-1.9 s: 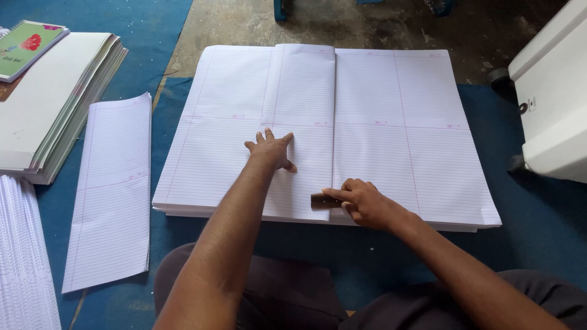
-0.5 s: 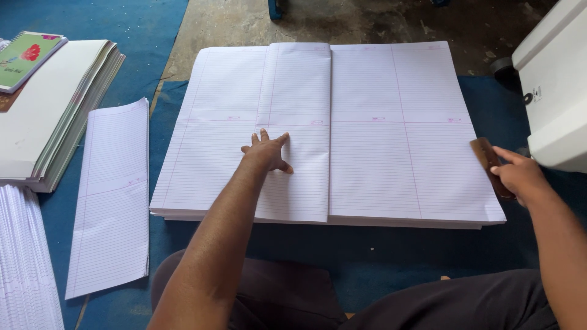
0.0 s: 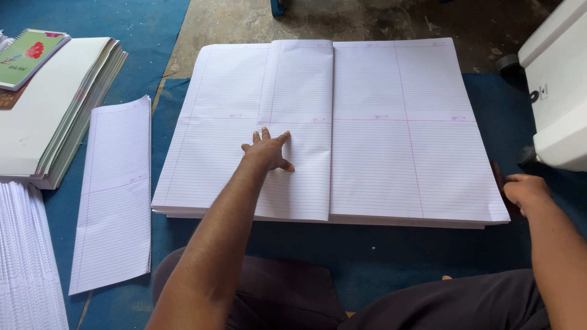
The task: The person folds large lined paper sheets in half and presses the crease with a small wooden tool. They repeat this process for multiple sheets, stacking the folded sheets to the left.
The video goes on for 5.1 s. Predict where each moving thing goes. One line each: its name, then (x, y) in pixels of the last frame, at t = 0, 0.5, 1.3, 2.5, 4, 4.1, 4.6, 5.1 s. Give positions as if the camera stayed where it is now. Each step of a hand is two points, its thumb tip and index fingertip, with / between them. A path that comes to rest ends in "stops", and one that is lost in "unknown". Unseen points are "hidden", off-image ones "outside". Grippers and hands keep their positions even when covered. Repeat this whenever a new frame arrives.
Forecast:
narrow folded lined sheets: (297, 126) (297, 125) (293, 126) (350, 95) (332, 128) (330, 127) (296, 121) (220, 118)
left hand: (294, 171)/(288, 132) (292, 162)/(301, 146) (333, 161)/(319, 135) (347, 99)/(350, 95) (301, 154)/(288, 139) (297, 156)/(285, 141) (264, 145)/(258, 131) (190, 142)/(183, 129)
right hand: (508, 193)/(509, 178) (500, 162)/(510, 151) (411, 160)/(411, 148) (377, 149)/(373, 160) (357, 179)/(363, 166) (353, 181)/(360, 166) (317, 173)/(323, 158) (246, 170)/(256, 145)

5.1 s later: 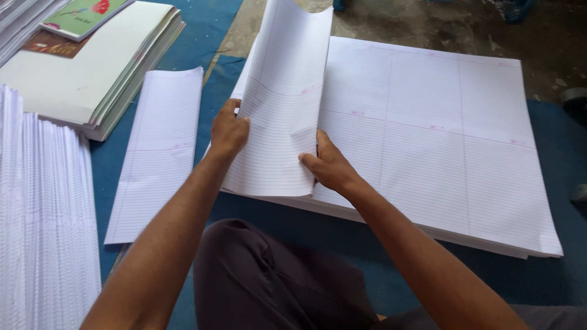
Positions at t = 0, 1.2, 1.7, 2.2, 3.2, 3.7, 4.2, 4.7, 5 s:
narrow folded lined sheets: (283, 99) (148, 138) (154, 156) (158, 161) (163, 161) (166, 162) (159, 154) stops
left hand: (247, 117)/(241, 103) (111, 164)/(103, 151) (119, 181)/(111, 170) (125, 190)/(116, 180) (129, 192)/(116, 189) (136, 202)/(127, 202) (129, 181)/(126, 176) (154, 150)/(154, 151) (201, 130)/(201, 145)
right hand: (301, 155)/(312, 133) (168, 188)/(180, 168) (168, 201)/(182, 183) (175, 213)/(190, 195) (181, 219)/(200, 188) (182, 224)/(200, 190) (172, 209)/(176, 179) (208, 169)/(205, 149) (279, 138)/(279, 124)

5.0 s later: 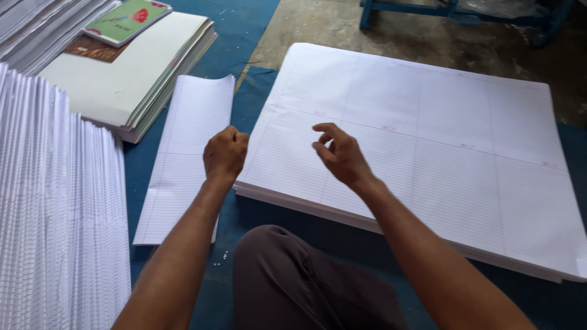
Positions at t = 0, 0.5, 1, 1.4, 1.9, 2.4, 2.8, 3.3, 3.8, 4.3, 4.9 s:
left hand: (239, 134)/(238, 149) (339, 139)/(334, 134) (420, 173)/(419, 162) (479, 198)/(478, 188) (519, 211)/(518, 201) (518, 215)/(514, 206) (516, 214)/(513, 207) (549, 278)/(541, 253) (553, 261)/(543, 254) (550, 252)/(540, 253) (554, 251)/(543, 253)
right hand: (315, 146)/(315, 132) (408, 165)/(407, 149) (515, 193)/(513, 180) (568, 231)/(575, 230) (563, 247)/(571, 251) (562, 246)/(570, 248) (559, 247)/(567, 247) (556, 245)/(566, 246) (585, 226)/(580, 243) outside/(586, 246) (571, 230)/(575, 261)

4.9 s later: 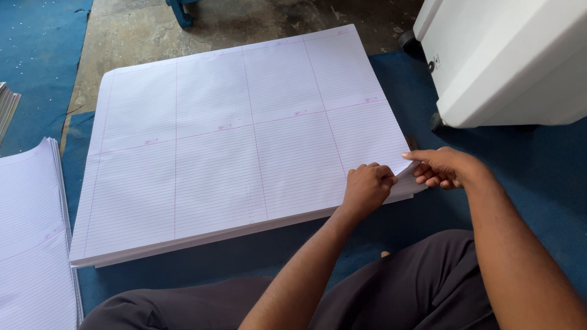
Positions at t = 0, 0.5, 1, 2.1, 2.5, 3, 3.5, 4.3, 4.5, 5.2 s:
left hand: (395, 177)/(391, 181) (393, 178)/(393, 183) (392, 176)/(391, 182) (367, 142)/(370, 147) (347, 124)/(360, 132) (340, 112)/(356, 122) (330, 108)/(350, 117) (367, 105)/(357, 111) (367, 106)/(358, 111) (366, 110)/(367, 120)
right hand: (404, 151)/(419, 175) (415, 139)/(418, 171) (416, 140)/(422, 170) (393, 162)/(406, 176) (371, 183)/(389, 190) (395, 191)/(410, 194) (403, 191)/(420, 196) stops

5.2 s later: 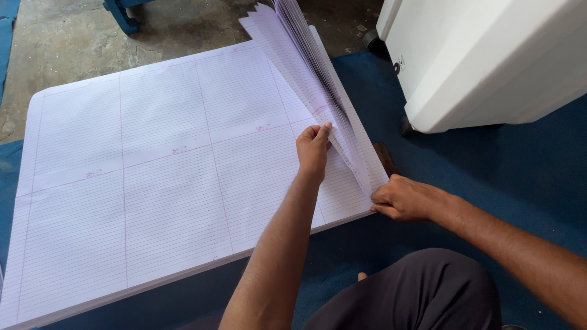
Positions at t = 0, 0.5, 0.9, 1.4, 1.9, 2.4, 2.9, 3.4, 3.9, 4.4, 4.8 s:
left hand: (329, 123)/(332, 133) (338, 136)/(330, 114) (340, 123)/(337, 124) (336, 126)/(336, 125) (334, 127)/(337, 127) (337, 136)/(331, 117) (341, 126)/(340, 126) (336, 129)/(340, 136) (332, 127)/(337, 136) (333, 125)/(335, 135) (328, 126)/(319, 111)
right hand: (371, 210)/(388, 215) (372, 210)/(387, 214) (371, 210)/(386, 215) (372, 211)/(386, 215) (372, 211)/(387, 215) (371, 210)/(386, 214) (371, 210)/(387, 214) (374, 212)/(390, 214) (358, 167)/(388, 176) (342, 131)/(349, 134) (358, 121)/(355, 130)

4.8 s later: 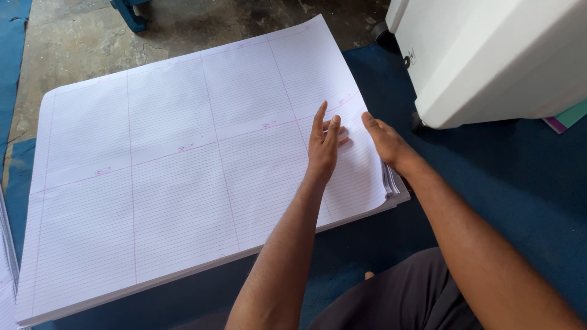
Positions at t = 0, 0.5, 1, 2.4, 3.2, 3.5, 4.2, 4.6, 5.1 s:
large lined paper sheets: (217, 143) (217, 143) (216, 144) (203, 152) (147, 164) (136, 166) stops
left hand: (336, 119)/(326, 105) (336, 117)/(337, 118) (341, 101)/(333, 114) (160, 170)/(159, 174) (86, 189)/(85, 192) (69, 193)/(65, 196) (51, 195)/(49, 198) stops
right hand: (366, 114)/(363, 124) (374, 133)/(378, 138) (339, 135)/(347, 143) (250, 186)/(268, 154) (211, 197)/(223, 157) (201, 196)/(212, 155) (193, 194)/(205, 154) (192, 195)/(203, 155) (190, 164)/(202, 139)

